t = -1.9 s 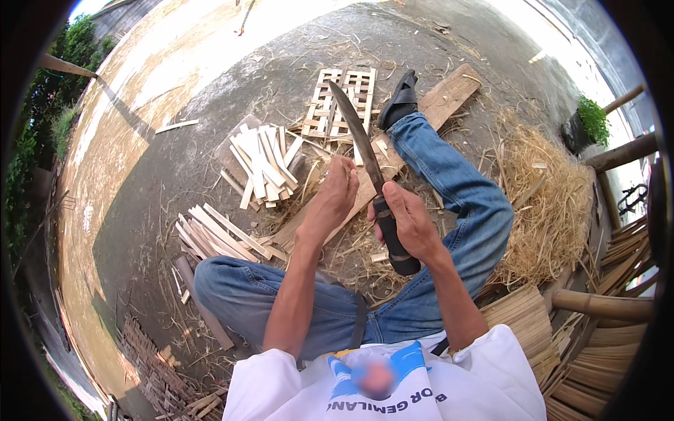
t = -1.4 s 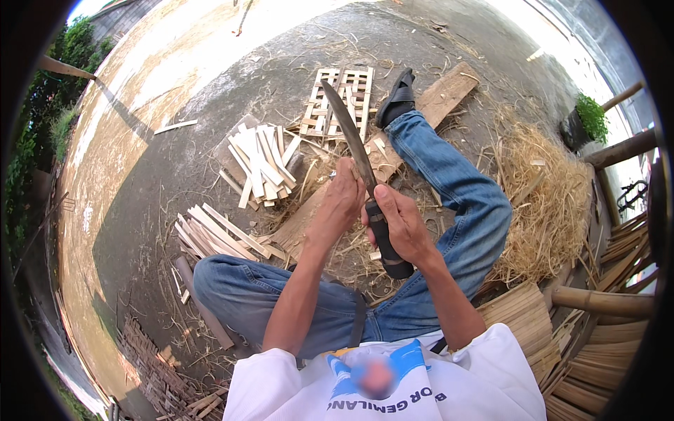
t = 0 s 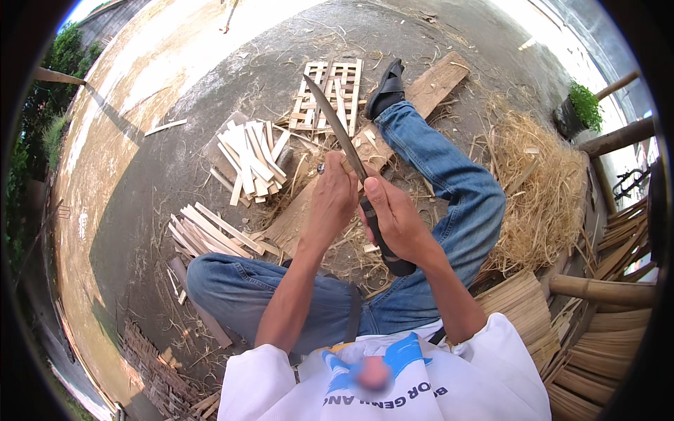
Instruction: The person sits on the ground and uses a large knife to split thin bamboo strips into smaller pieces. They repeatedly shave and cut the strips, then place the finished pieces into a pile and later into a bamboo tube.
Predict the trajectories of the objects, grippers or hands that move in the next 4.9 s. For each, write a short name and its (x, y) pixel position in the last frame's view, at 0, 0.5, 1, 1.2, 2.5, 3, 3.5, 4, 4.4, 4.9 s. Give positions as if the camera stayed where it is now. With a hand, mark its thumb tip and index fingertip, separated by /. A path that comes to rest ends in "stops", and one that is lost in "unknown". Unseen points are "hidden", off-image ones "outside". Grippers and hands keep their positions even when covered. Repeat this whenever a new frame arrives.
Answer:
large knife with black handle: (358, 171) (359, 171) (358, 168) (351, 167) (344, 152) (330, 199) (320, 207) (316, 209) (329, 202) (330, 200)
flat tan bamboo strip: (347, 167) (344, 176) (339, 178) (336, 175) (342, 175) (302, 190) (302, 201) (302, 201) (312, 197) (316, 194)
left hand: (354, 173)/(346, 164) (354, 187)/(340, 165) (343, 189)/(332, 176) (325, 184)/(323, 199) (335, 129)/(331, 158) (283, 177)/(292, 204) (287, 192)/(295, 215) (287, 192)/(300, 207) (295, 190)/(304, 207) (304, 188)/(310, 205)
right hand: (370, 181)/(354, 164) (373, 181)/(363, 202) (370, 182)/(359, 192) (361, 182)/(356, 205) (355, 164)/(356, 166) (331, 215)/(332, 224) (324, 230)/(327, 225) (318, 231)/(325, 226) (330, 227)/(336, 228) (333, 224)/(338, 222)

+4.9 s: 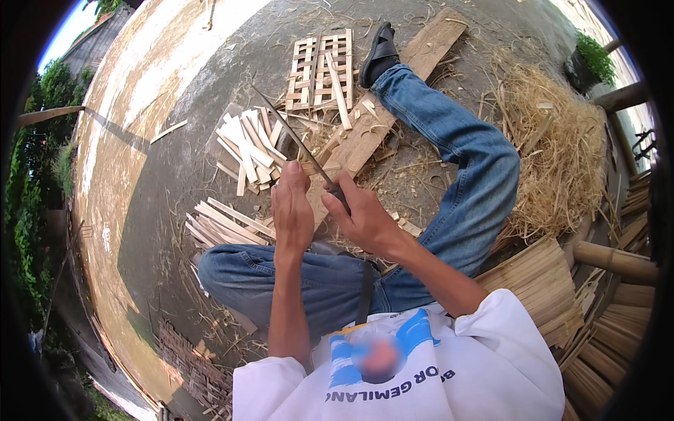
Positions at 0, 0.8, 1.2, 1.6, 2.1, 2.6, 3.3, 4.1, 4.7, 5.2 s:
large knife with black handle: (321, 174) (325, 147) (329, 128) (333, 127) (343, 131) (354, 143) (348, 175) (338, 182) (353, 185) (351, 181)
flat tan bamboo strip: (307, 168) (311, 145) (324, 126) (330, 128) (332, 135) (337, 136) (308, 165) (299, 176) (311, 175) (308, 174)
thin pale bamboo strip: hidden hidden hidden hidden (336, 90) (345, 94) (366, 116) (349, 128) (377, 134) (378, 125)
left hand: (292, 165)/(306, 181) (288, 126)/(309, 155) (309, 91)/(320, 121) (310, 90)/(329, 123) (318, 89)/(307, 106) (317, 98)/(330, 116) (280, 157)/(296, 164) (257, 176)/(279, 189) (268, 171)/(292, 187) (271, 170)/(291, 188)
right hand: (325, 199)/(335, 195) (329, 172)/(343, 160) (335, 151)/(347, 139) (338, 150)/(349, 138) (354, 149)/(363, 139) (363, 165)/(376, 166) (351, 194)/(361, 200) (342, 204)/(352, 198) (354, 206)/(363, 206) (352, 203)/(358, 203)

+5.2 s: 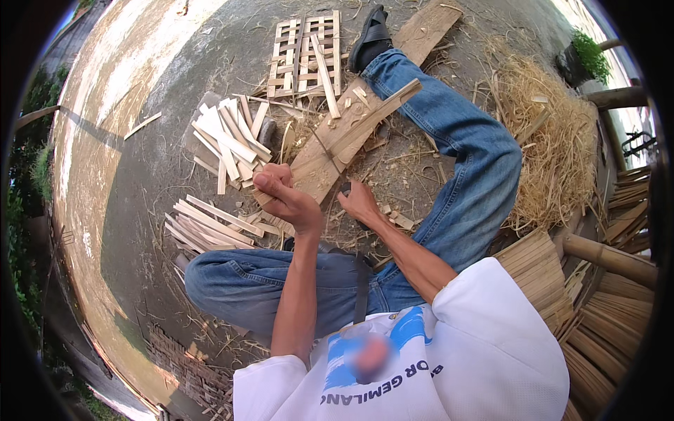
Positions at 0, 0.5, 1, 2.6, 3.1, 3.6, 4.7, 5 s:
large knife with black handle: (338, 172) (340, 172) (328, 180) (332, 182) (323, 182) (306, 185) (331, 180) (326, 185)
flat tan bamboo strip: (299, 174) (284, 174) (262, 170) (261, 175) (264, 172) (264, 172) (260, 170) (257, 172)
thin pale bamboo strip: (374, 117) (340, 132) (338, 82) stops
left hand: (257, 173)/(280, 189) (225, 181)/(254, 190) (200, 181)/(229, 190) (201, 179)/(235, 191) (202, 171)/(229, 190) (204, 162)/(229, 185) (198, 165)/(225, 178) (196, 167)/(223, 175)
right hand: (339, 195)/(346, 195) (338, 192)/(351, 194) (328, 191)/(339, 199) (331, 196)/(344, 200) (326, 194)/(338, 203) (315, 199)/(331, 208) (331, 192)/(342, 205) (328, 197)/(340, 206)

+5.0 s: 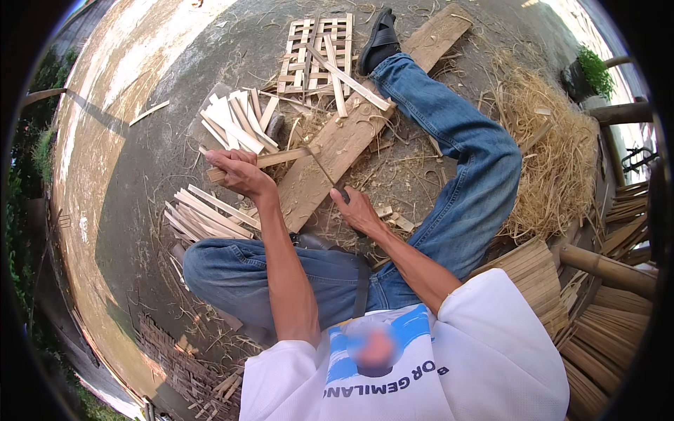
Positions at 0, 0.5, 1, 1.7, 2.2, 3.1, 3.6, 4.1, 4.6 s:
large knife with black handle: (331, 180) (338, 181) (337, 177) (350, 146) (325, 176) (323, 159) (321, 150) (358, 134) (390, 109)
flat tan bamboo strip: (265, 160) (275, 158) (272, 156) (293, 128) (313, 119) (308, 166) (312, 172) (328, 163) (287, 169)
left hand: (205, 149)/(231, 161) (220, 147)/(248, 160) (216, 142)/(241, 158) (310, 166)/(309, 162) (314, 175)/(319, 183) (306, 222)/(312, 233) (311, 234)/(320, 242) (312, 216)/(325, 212) (286, 232)/(305, 239)
right hand: (332, 192)/(343, 202) (336, 190)/(345, 204) (337, 191)/(347, 203) (334, 176)/(347, 178) (345, 188)/(357, 183) (349, 169)/(358, 165) (350, 157)/(360, 155) (341, 162)/(337, 164) (370, 135)/(375, 140)

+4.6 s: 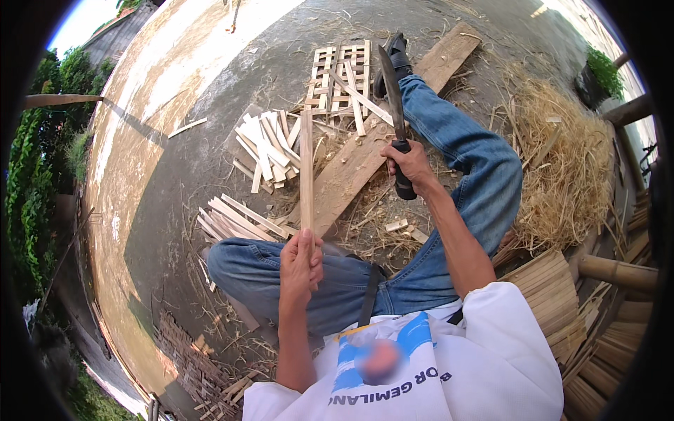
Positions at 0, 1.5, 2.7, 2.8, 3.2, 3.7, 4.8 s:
large knife with black handle: (399, 126) (401, 135) (395, 142) (380, 162) (358, 184) (385, 178) (344, 195)
flat tan bamboo strip: (306, 177) (332, 175) (326, 174) (310, 177) (317, 164) (356, 172) (297, 164)
left hand: (303, 230)/(320, 240) (321, 232)/(327, 237) (330, 230)/(338, 233) (325, 211)/(333, 207) (324, 188)/(339, 182) (232, 165)/(240, 162) (269, 163)/(266, 158)
right hand: (382, 149)/(387, 154) (390, 154)/(397, 165) (384, 167)/(390, 176) (369, 186)/(373, 193) (348, 212)/(348, 210) (368, 208)/(372, 210) (341, 210)/(351, 217)

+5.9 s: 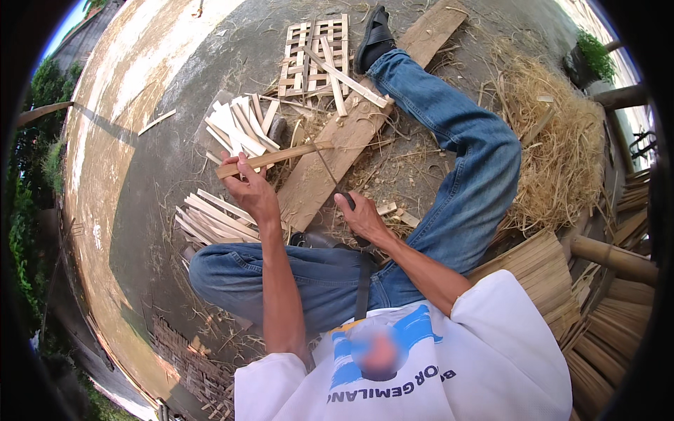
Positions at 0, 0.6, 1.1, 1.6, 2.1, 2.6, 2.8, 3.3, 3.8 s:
large knife with black handle: (335, 184) (323, 193) (333, 188) (344, 182) (330, 182) (350, 176) (354, 159) (353, 145) (323, 189)
flat tan bamboo strip: (274, 157) (273, 158) (276, 155) (275, 153) (278, 151) (274, 151) (271, 160) (282, 134) (316, 127)
left hand: (243, 162)/(241, 159) (245, 159)/(242, 154) (247, 158)/(245, 153) (245, 154)/(241, 145) (246, 153)/(243, 144) (243, 151)/(239, 143) (235, 149)/(230, 141) (330, 174)/(330, 168) (322, 186)/(325, 175)
right hand: (333, 201)/(343, 208) (338, 201)/(348, 206) (343, 199)/(355, 203) (340, 193)/(348, 209) (331, 195)/(343, 204) (348, 188)/(356, 202) (356, 173)/(365, 186) (347, 163)/(347, 176) (349, 198)/(361, 191)

